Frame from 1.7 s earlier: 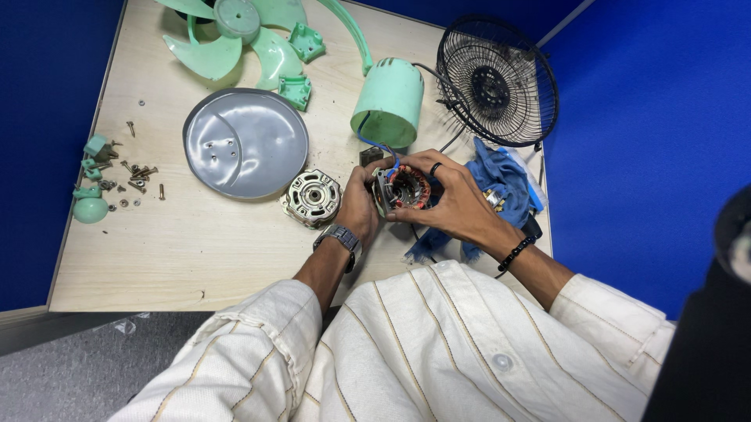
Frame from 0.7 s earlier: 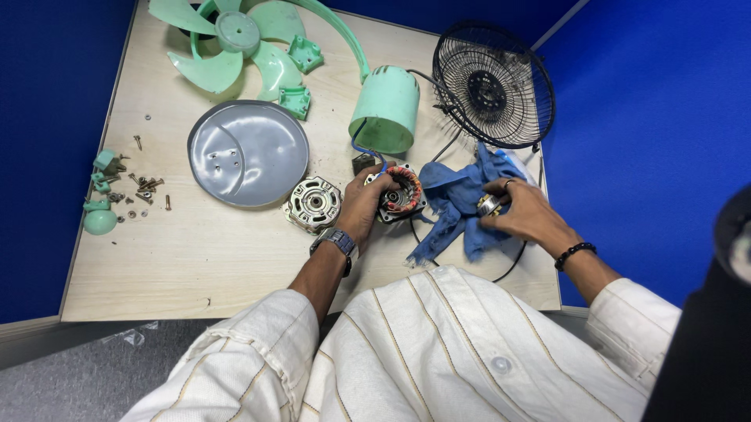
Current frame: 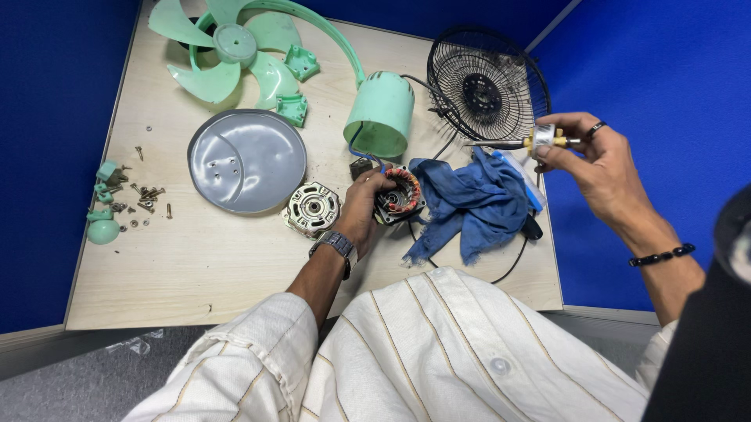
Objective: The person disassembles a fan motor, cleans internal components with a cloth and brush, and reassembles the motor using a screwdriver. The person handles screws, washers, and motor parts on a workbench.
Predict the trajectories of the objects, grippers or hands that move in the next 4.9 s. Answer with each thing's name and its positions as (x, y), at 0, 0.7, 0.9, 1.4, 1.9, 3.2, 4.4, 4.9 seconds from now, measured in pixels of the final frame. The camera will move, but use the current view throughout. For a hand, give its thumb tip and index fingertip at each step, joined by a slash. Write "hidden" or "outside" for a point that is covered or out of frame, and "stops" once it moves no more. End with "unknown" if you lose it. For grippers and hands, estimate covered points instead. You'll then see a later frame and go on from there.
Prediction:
rotor with metal shaft: (543, 142) (456, 169) (443, 173) (407, 184) (398, 193) (396, 192) (400, 196) (407, 196)
right hand: (538, 148)/(536, 123) (469, 149)/(446, 153) (447, 145)/(436, 129) (417, 162)/(413, 157) (403, 188)/(402, 177) (403, 188)/(404, 178) (399, 200)/(404, 185) (415, 188)/(411, 174)

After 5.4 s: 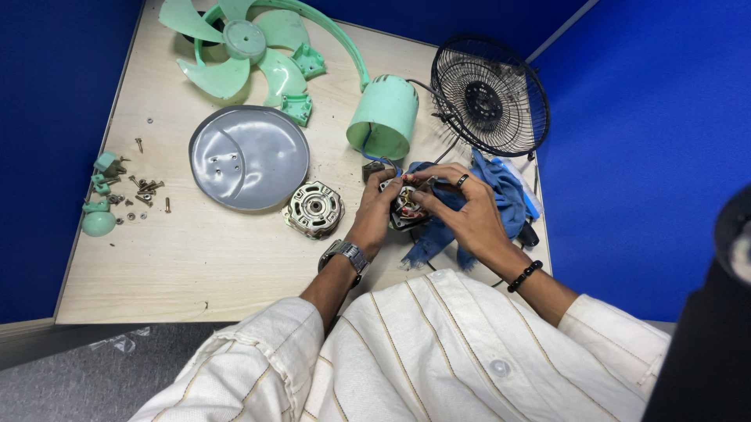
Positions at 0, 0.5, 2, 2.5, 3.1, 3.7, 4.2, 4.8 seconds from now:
motor stator with copper windings: (406, 204) (413, 202) (415, 212) (413, 215) stops
slotted metal motor end cap: (315, 207) (315, 207) (407, 178) (436, 185) (427, 173) stops
left hand: (396, 180)/(398, 173) (398, 182)/(395, 174) (423, 217)/(420, 138) (431, 223)/(456, 136) (427, 215)/(447, 132) (429, 215)/(450, 135) (423, 214)/(443, 136) (425, 212)/(442, 138)
right hand: (418, 201)/(416, 180) (446, 159)/(406, 182) (440, 173)/(405, 182) (422, 192)/(406, 189) (428, 188)/(407, 187) stops

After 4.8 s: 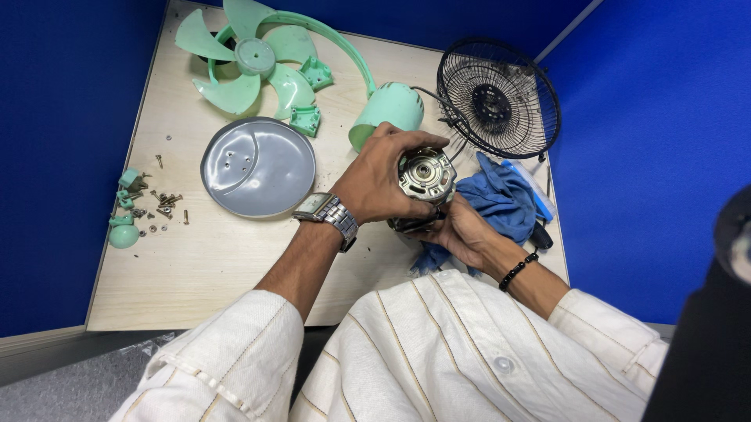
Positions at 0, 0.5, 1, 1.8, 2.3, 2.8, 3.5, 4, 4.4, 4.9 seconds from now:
rotor with metal shaft: hidden hidden (432, 198) (428, 205) (421, 210) (419, 206) (429, 197) stops
slotted metal motor end cap: (425, 175) (438, 179) (424, 203) (418, 209) (413, 211) (411, 208) (418, 204) stops
left hand: (428, 213)/(443, 140) (437, 223)/(457, 147) (435, 245)/(425, 157) (409, 220)/(389, 193) (403, 219)/(387, 191) (401, 215)/(387, 189) (280, 200)/(266, 195) (179, 219)/(140, 205) (171, 225)/(143, 201) (161, 235)/(136, 200)
right hand: (431, 190)/(412, 189) (485, 161)/(417, 181) (436, 184)/(415, 189) (434, 188)/(410, 195) (429, 190)/(410, 191) (427, 186)/(409, 188) stops

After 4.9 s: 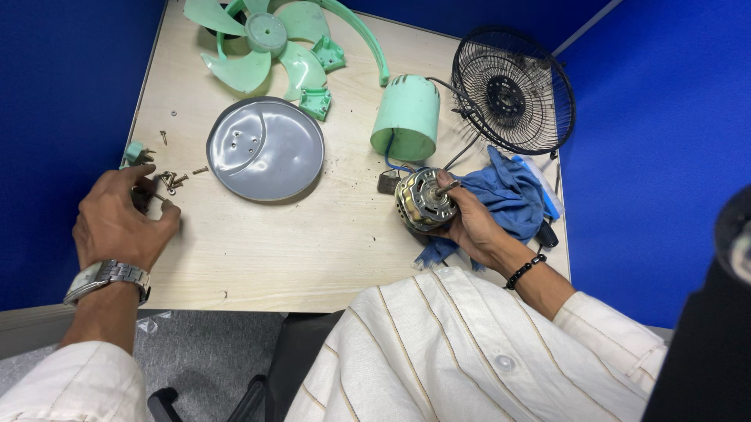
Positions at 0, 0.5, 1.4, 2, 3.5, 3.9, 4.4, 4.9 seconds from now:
small bunch of screws: (171, 181) (171, 181) (172, 181) (170, 178) (197, 165) (197, 167) (202, 175) (347, 208)
long metal screw: (161, 197) (180, 197) (216, 197) stops
left hand: (171, 209)/(146, 173) (157, 198)/(145, 167) (181, 195)/(167, 176) (177, 191)/(160, 175) (190, 181)/(192, 163) (190, 178)/(193, 160) (200, 186)/(187, 179) (349, 212)/(341, 215)

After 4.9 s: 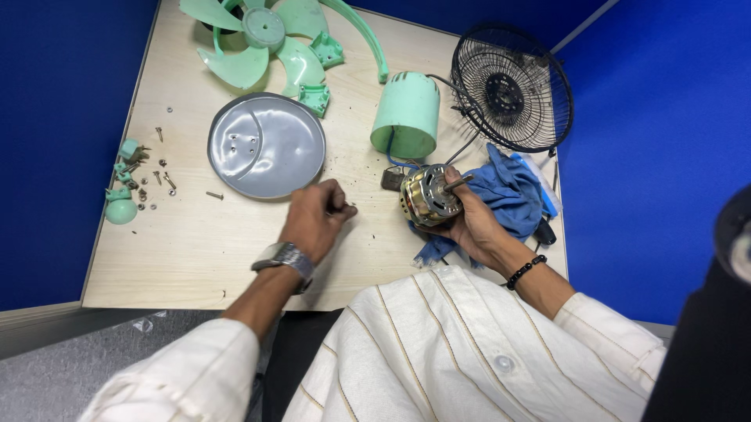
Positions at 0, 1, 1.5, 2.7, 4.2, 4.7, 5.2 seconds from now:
metal screw: (170, 182) (170, 182) (170, 182) (170, 182) (222, 182) (332, 193) (401, 166)
left hand: (349, 211)/(342, 214) (326, 214)/(330, 199) (339, 230)/(341, 202) (348, 223)/(343, 202) (243, 187)/(219, 176) (341, 197)/(332, 182) (398, 171)/(401, 160)

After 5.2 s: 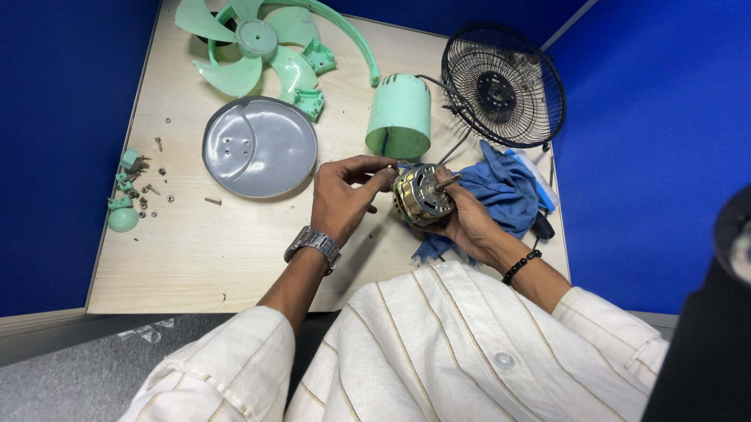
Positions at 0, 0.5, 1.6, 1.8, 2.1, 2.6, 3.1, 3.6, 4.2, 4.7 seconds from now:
metal screw: (391, 169) (390, 167) (401, 175) (375, 171) hidden hidden hidden hidden hidden hidden
small metal nut: (154, 213) (154, 213) (154, 213) (154, 213) (154, 213) (154, 213) (138, 201) (182, 205) (288, 218) (288, 218)
left hand: (388, 173)/(392, 162) (387, 171)/(387, 161) (398, 182)/(400, 170) (370, 177)/(370, 168) (159, 194)/(138, 188) (145, 228)/(131, 215) (141, 208)/(126, 210) (179, 210)/(174, 213) (259, 215)/(254, 210) (170, 203)/(157, 202)

